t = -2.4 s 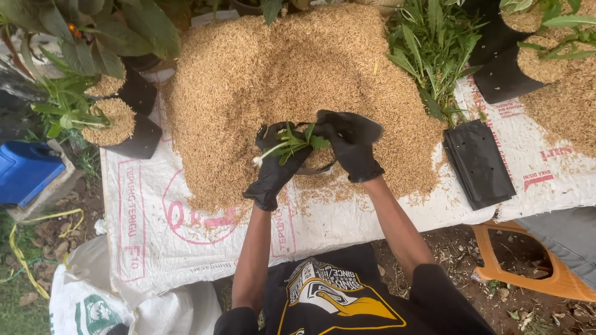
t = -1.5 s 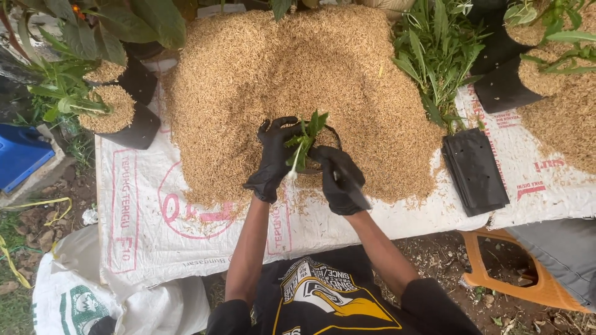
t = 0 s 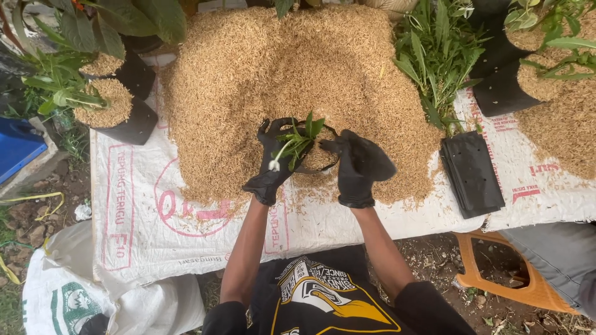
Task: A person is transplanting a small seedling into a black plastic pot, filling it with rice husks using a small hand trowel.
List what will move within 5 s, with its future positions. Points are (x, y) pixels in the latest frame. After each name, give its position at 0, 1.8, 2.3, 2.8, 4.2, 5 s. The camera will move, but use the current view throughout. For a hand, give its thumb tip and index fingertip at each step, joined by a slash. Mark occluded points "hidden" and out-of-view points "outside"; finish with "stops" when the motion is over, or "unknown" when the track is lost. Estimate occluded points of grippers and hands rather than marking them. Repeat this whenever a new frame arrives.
black hand trowel: (365, 158) (368, 165) (347, 137) (369, 129) (374, 168) (349, 188)
green seedling with white flower: (299, 140) (303, 148) (302, 130) (302, 130) (306, 136) (301, 154)
left hand: (311, 171)/(298, 125) (312, 143)/(311, 133) (320, 146)/(292, 118) (319, 145)/(304, 126) (314, 146)/(301, 130) (309, 150)/(308, 130)
right hand: (332, 141)/(336, 131) (334, 139)/(334, 131) (331, 133)/(340, 118) (348, 122)/(353, 112) (336, 156)/(343, 147) (328, 165)/(331, 156)

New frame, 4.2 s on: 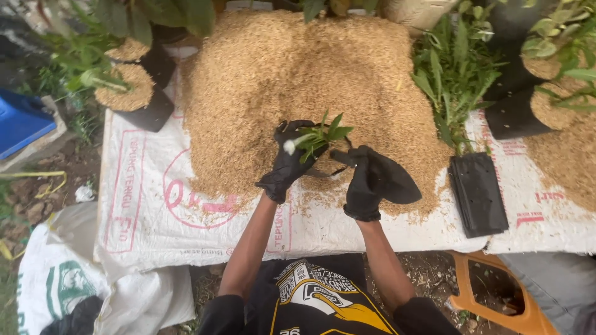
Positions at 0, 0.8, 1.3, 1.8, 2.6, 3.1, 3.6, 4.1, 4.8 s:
black hand trowel: (382, 175) (355, 192) (377, 190) (379, 149) (368, 135) (372, 144) (385, 170) (345, 173) (354, 160)
green seedling with white flower: (317, 138) (312, 154) (313, 159) (309, 160) (311, 164) (322, 151) (322, 138) (314, 144) (321, 146)
left hand: (323, 148)/(312, 131) (319, 151)/(320, 131) (317, 145)/(308, 118) (317, 139)/(309, 117) (314, 133)/(314, 114) (322, 144)/(326, 136) (321, 140)/(320, 132) (299, 133)/(297, 118) (323, 141)/(322, 130)
right hand: (346, 159)/(353, 151) (337, 167)/(340, 159) (354, 164)/(356, 156) (359, 138)/(365, 132) (350, 128)/(358, 117) (340, 133)/(359, 122) (351, 149)/(353, 145) (326, 154)/(333, 148) (341, 142)/(341, 137)

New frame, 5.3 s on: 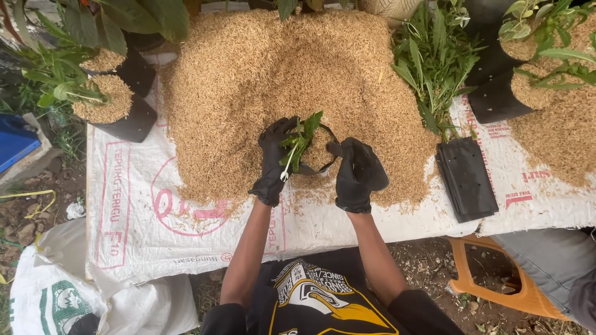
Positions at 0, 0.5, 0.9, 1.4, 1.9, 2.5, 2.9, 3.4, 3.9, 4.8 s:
black hand trowel: (363, 165) (363, 142) (355, 139) (375, 139) (352, 172) (356, 155) (349, 148) (353, 129) (350, 103) (368, 127)
left hand: (308, 144)/(299, 123) (309, 140)/(303, 125) (312, 142)/(304, 126) (311, 142)/(305, 131) (309, 137)/(304, 129) (310, 139)/(307, 130) (309, 143)/(307, 132) (308, 145)/(302, 131) (292, 143)/(285, 130) (304, 138)/(298, 118)
right hand: (342, 139)/(345, 134) (341, 129)/(341, 127) (340, 125)/(344, 119) (352, 136)/(366, 125) (338, 152)/(336, 153) (338, 139)/(334, 139) (335, 133)/(331, 134) (334, 123)/(343, 114) (315, 108)/(317, 103) (345, 123)/(351, 115)

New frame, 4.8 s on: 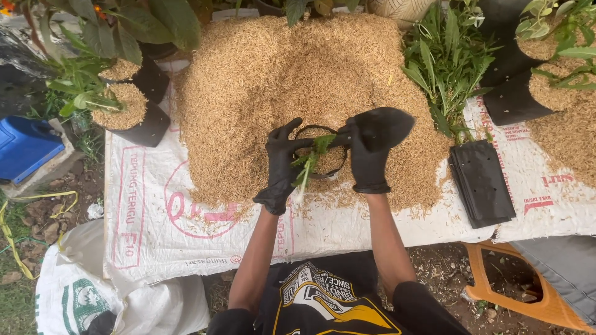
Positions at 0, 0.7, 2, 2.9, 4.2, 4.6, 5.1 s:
black hand trowel: (375, 130) (353, 181) (355, 128) (352, 151) (348, 178) (344, 177) (366, 184)
green seedling with white flower: (312, 156) (303, 149) (300, 147) (302, 144) (302, 160) (300, 155) (306, 161)
left hand: (311, 141)/(305, 122) (313, 152)/(305, 132) (318, 141)/(308, 121) (312, 154)/(309, 135) (305, 156)/(293, 133) (300, 160)/(286, 136) (305, 167)/(298, 151)
right hand: (352, 126)/(358, 118) (325, 159)/(326, 150) (324, 125)/(330, 118) (337, 140)/(344, 134) (324, 160)/(325, 158) (315, 159)/(318, 155) (329, 163)/(335, 159)

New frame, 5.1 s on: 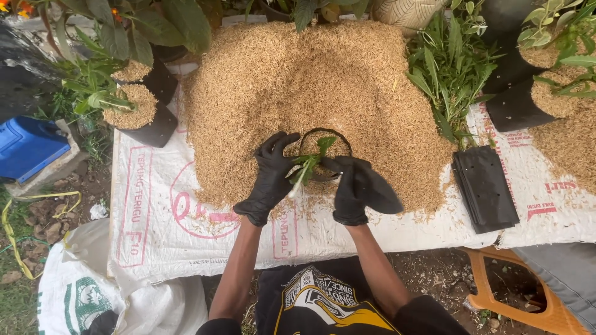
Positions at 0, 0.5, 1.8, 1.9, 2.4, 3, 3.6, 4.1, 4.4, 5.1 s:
black hand trowel: (369, 185) (360, 173) (354, 161) (354, 158) (366, 134) (372, 114) (381, 137) (359, 135) (386, 153) (384, 159)
green seedling with white flower: (310, 161) (308, 162) (319, 147) (319, 144) (313, 147) (311, 142) (309, 147) (315, 146) (320, 146) (310, 160)
left hand: (309, 167)/(303, 151) (310, 167)/(302, 141) (330, 145)/(323, 139) (329, 147)/(322, 141) (325, 153)/(317, 132) (329, 150)/(310, 128) (326, 149)/(308, 124) (329, 153)/(295, 126) (307, 162)/(302, 134) (324, 150)/(316, 138)
right hand: (332, 164)/(339, 160) (340, 164)/(347, 159) (341, 150)/(347, 138) (339, 149)/(346, 138) (343, 129)/(351, 121) (341, 115)/(344, 108) (353, 131)/(361, 123) (340, 132)/(348, 125) (360, 139)/(353, 142) (366, 145)/(362, 139)

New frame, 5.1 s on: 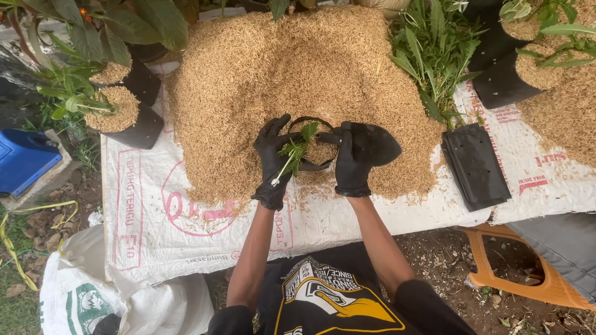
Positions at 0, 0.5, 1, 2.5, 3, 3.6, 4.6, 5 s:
black hand trowel: (367, 144) (351, 134) (353, 143) (350, 138) (364, 127) (342, 154) (359, 150) (358, 155)
left hand: (308, 140)/(300, 128) (302, 133)/(286, 122) (303, 133)/(282, 123) (302, 131)/(291, 119) (304, 128)/(294, 110) (302, 158)/(295, 132) (299, 136)/(292, 117) (302, 141)/(294, 122)
right hand: (348, 131)/(343, 126) (332, 128)/(339, 118) (334, 134)/(333, 127) (331, 130)/(337, 123) (340, 119)/(344, 111) (319, 144)/(323, 136) (343, 138)/(349, 130) (338, 140)/(339, 139)

